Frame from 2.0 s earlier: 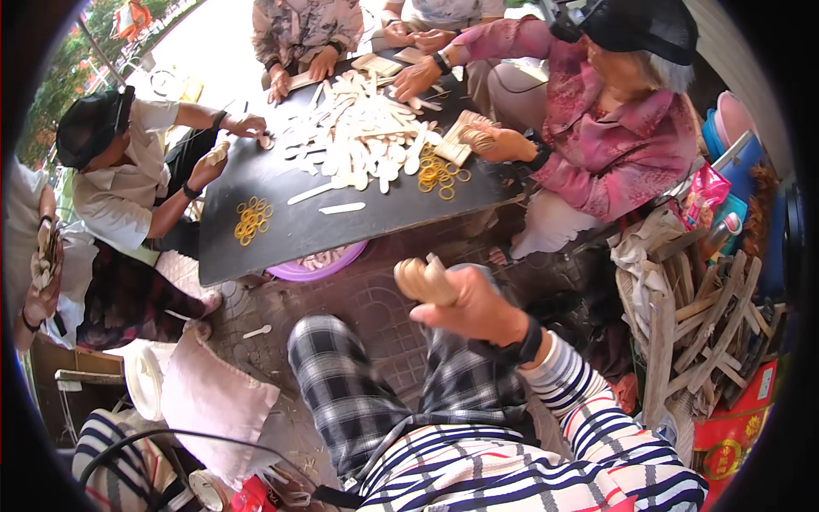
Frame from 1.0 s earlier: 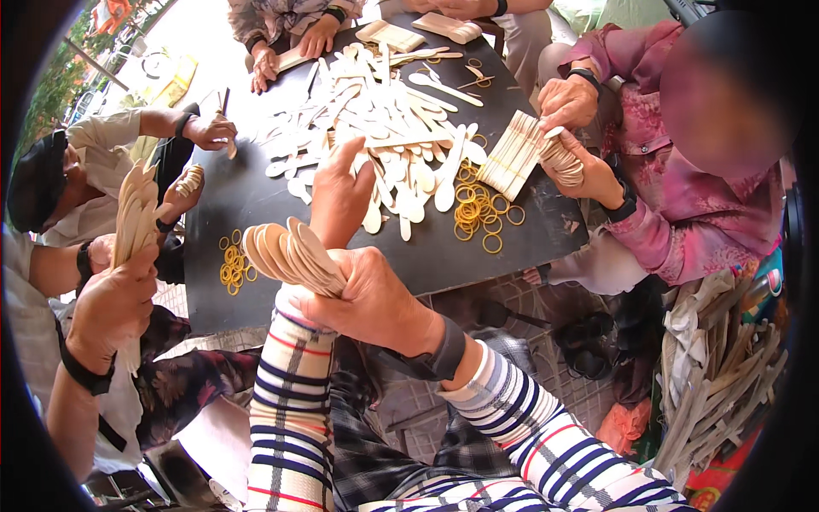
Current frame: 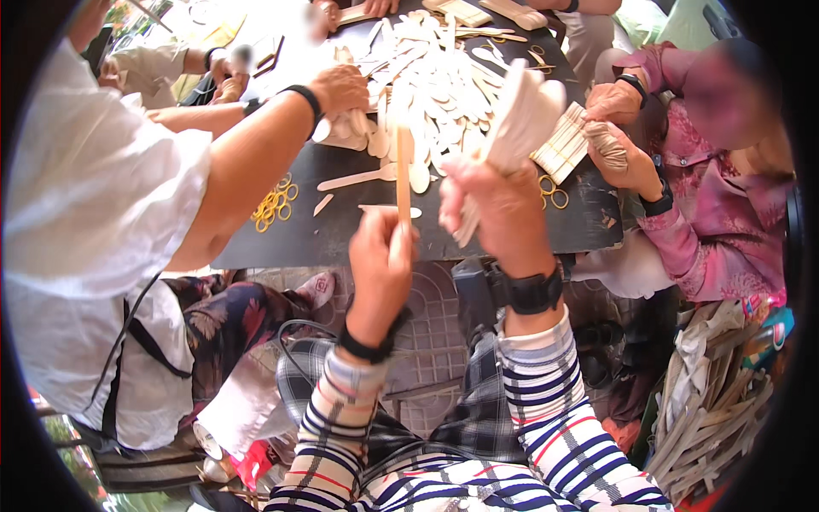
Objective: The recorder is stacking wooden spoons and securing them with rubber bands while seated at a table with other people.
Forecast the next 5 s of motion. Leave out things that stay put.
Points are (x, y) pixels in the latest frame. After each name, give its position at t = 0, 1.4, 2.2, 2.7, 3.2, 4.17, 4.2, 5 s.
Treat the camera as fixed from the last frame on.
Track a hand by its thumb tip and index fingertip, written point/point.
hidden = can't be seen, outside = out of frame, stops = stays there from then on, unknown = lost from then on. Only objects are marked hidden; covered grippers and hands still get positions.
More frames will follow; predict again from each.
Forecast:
bundle of wooden spoons: (509, 147) (503, 137) (518, 138) (524, 138) (520, 137) (513, 136) (515, 137) (508, 138)
short wooden spoon piece: (386, 210) (398, 210) (431, 152) (438, 148) (385, 285) hidden hidden hidden
broken wooden spoon head: hidden hidden hidden hidden (398, 186) hidden hidden (382, 252)
left hand: (406, 220)/(407, 218) (392, 215)/(388, 197) (421, 161)/(417, 156) (428, 163)/(421, 162) (397, 291)/(399, 289) (441, 228)/(414, 181) (441, 230)/(413, 181) (385, 256)/(389, 241)
right hand: (440, 169)/(440, 178) (459, 135)/(463, 146) (472, 135)/(469, 140) (480, 133)/(485, 148) (476, 132)/(473, 137) (471, 133)/(475, 146) (473, 133)/(474, 144) (463, 136)/(463, 145)

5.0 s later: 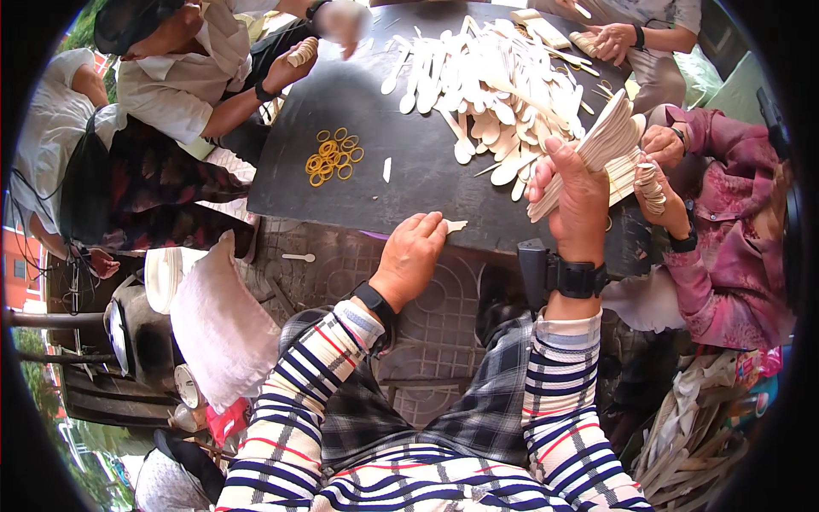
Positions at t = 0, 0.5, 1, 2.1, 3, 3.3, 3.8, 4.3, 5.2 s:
bundle of wooden spoons: (589, 154) (584, 151) (583, 150) (566, 149) (566, 146) (570, 148) (573, 153) (567, 150) (582, 148)
broken wooden spoon head: (452, 227) (423, 286) hidden hidden hidden hidden hidden hidden hidden
wooden spoon: hidden hidden hidden hidden hidden (447, 124) (385, 280) hidden hidden
left hand: (436, 237)/(444, 224) (420, 285)/(423, 284) (446, 228)/(420, 198) (389, 266)/(389, 268) (446, 115)/(436, 112) (434, 139)/(429, 139) (364, 269)/(360, 277) (385, 269)/(373, 247) (446, 158)/(444, 157)
right hand: (553, 141)/(549, 149) (545, 140)/(541, 152) (544, 140)/(540, 147) (527, 141)/(527, 161) (521, 144)/(523, 171) (526, 146)/(527, 171) (532, 147)/(532, 163) (527, 144)/(528, 158) (541, 141)/(538, 158)

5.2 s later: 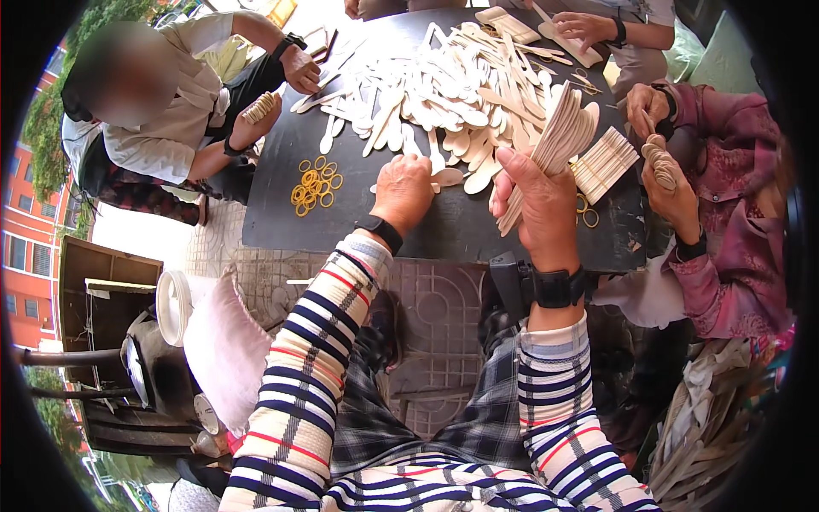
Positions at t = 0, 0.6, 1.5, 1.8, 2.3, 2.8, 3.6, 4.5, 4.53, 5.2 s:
bundle of wooden spoons: (550, 154) (471, 177) (401, 207) (398, 222) (406, 214) (412, 207) (414, 212) (408, 227) (408, 227) (417, 225)
wooden spoon: (429, 180) (420, 211) (388, 232) (381, 250) (389, 277) (400, 280) (402, 285) (400, 295) (401, 295) (411, 295)
left hand: (425, 175)/(422, 175) (405, 193)/(417, 193) (373, 213)/(388, 207) (346, 205)/(356, 206) (366, 221)/(374, 231) (368, 228)/(376, 237) (373, 241)/(381, 235) (373, 254)/(373, 254) (374, 254)/(373, 255) (379, 255)/(384, 272)
right hand: (505, 153)/(504, 171) (440, 195)/(450, 210) (383, 238)/(381, 225) (381, 257)/(388, 254) (377, 244)/(381, 243) (383, 247)/(393, 245) (387, 251)/(393, 250) (383, 264)/(388, 264) stops

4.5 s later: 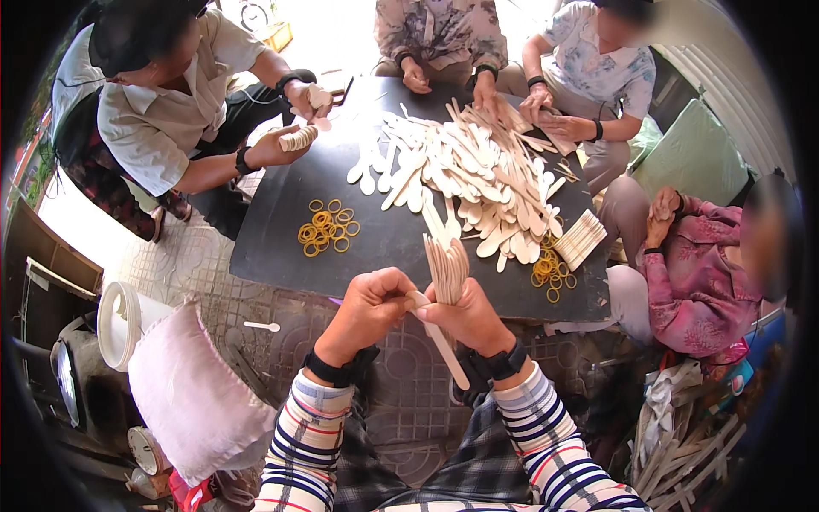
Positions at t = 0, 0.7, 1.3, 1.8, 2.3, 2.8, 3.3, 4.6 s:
bundle of wooden spoons: (448, 278) (454, 276) (456, 273) (438, 280) (441, 275) (439, 275) (462, 266) (547, 246)
wooden spoon: (439, 338) (444, 339) (414, 344) (411, 341) (413, 338) (408, 343) (413, 340) hidden
left hand: (414, 300)/(414, 301) (415, 302)/(415, 318) (420, 298)/(423, 311) (419, 300)/(419, 313) (419, 299)/(420, 315) (419, 300)/(417, 314) (422, 299)/(423, 306) (422, 365)/(412, 358)
right hand: (420, 310)/(424, 310) (422, 309)/(426, 312) (428, 300)/(429, 302) (426, 300)/(428, 301) (428, 299)/(431, 301) (428, 298)/(429, 300) (438, 292)/(438, 291) (525, 241)/(524, 249)

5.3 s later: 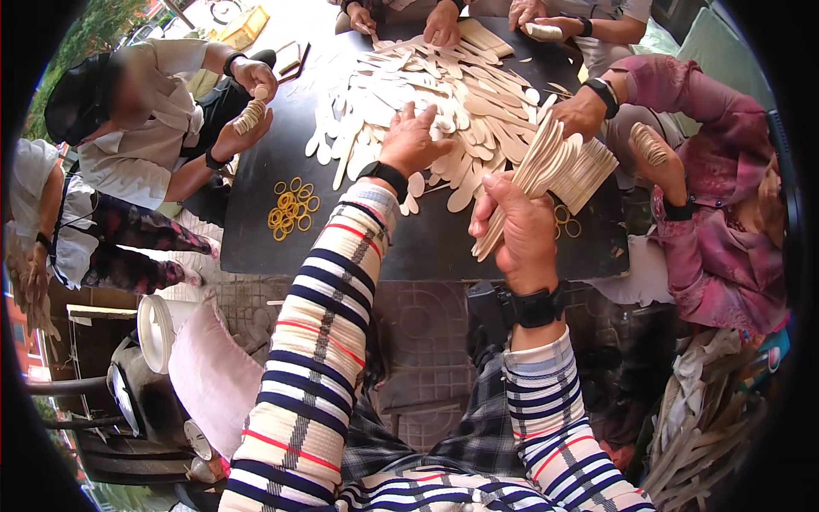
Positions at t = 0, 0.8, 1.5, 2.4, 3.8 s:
bundle of wooden spoons: (529, 182) (532, 181) (532, 175) (505, 181) (517, 185)
wooden spoon: hidden hidden (395, 165) (469, 213) hidden
wooden spoon: hidden (393, 241) (393, 241) (393, 241) (386, 261)
left hand: (447, 142)/(427, 100) (407, 221)/(403, 207) (404, 188)/(404, 193) (445, 252)/(460, 254) (413, 271)/(413, 267)
right hand: (491, 176)/(489, 183) (501, 176)/(497, 186) (500, 172)/(498, 178) (468, 193)/(462, 193) (483, 190)/(484, 191)

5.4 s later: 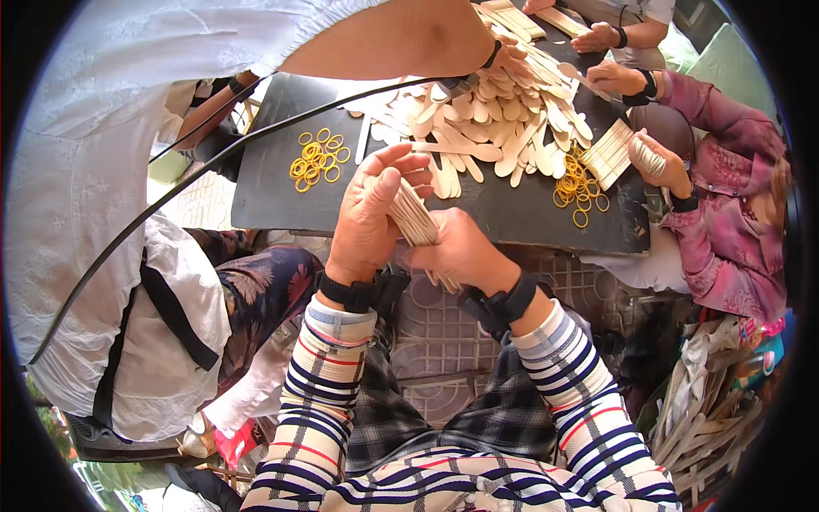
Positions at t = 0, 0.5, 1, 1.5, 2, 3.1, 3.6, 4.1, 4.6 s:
bundle of wooden spoons: (420, 228) (412, 226) (426, 221) (550, 158) (550, 158) (478, 191) (467, 193) (443, 210) (438, 216)
wooden spoon: hidden hidden hidden hidden (414, 184) (436, 191) (438, 184) hidden hidden
left hand: (389, 163)/(409, 149) (412, 190)/(418, 183) (435, 200)/(426, 174) (423, 181)/(428, 167) (428, 194)/(437, 187) (433, 179)/(435, 169) (454, 188)/(452, 164) (407, 152)/(433, 145) (439, 172)/(443, 156)
right hand: (417, 250)/(419, 243) (407, 259)/(410, 250) (418, 255)/(421, 249) (512, 170)/(513, 175) (514, 164)/(517, 173) (451, 209)/(448, 202) (440, 219)/(439, 211) (432, 239)/(431, 234) (419, 240)/(423, 238)

